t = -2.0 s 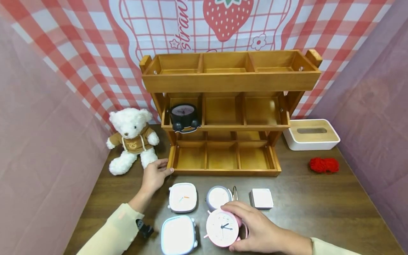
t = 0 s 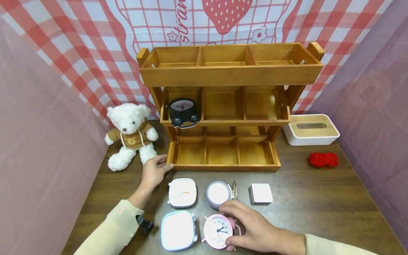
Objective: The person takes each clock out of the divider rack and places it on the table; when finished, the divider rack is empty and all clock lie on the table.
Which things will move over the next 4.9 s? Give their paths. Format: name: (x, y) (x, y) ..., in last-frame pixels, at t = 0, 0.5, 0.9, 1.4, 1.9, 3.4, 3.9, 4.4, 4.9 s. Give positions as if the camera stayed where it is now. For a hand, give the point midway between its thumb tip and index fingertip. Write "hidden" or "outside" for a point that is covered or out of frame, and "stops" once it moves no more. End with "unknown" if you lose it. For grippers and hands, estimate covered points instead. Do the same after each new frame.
black twin-bell alarm clock: (183, 111) (183, 111) (183, 111) (183, 111) (182, 113) (179, 117) (184, 117) (206, 133) (239, 169)
right hand: (221, 224) (213, 181) (201, 142) (186, 120) (181, 119) (181, 119) (186, 118) (209, 135) (242, 170)

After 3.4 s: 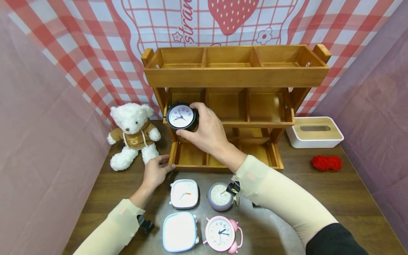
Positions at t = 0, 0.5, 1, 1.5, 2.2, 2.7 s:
black twin-bell alarm clock: (182, 118) (187, 118) (209, 134) (242, 171) (268, 211) hidden
right hand: (184, 119) (189, 119) (212, 136) (245, 172) (272, 213) unknown

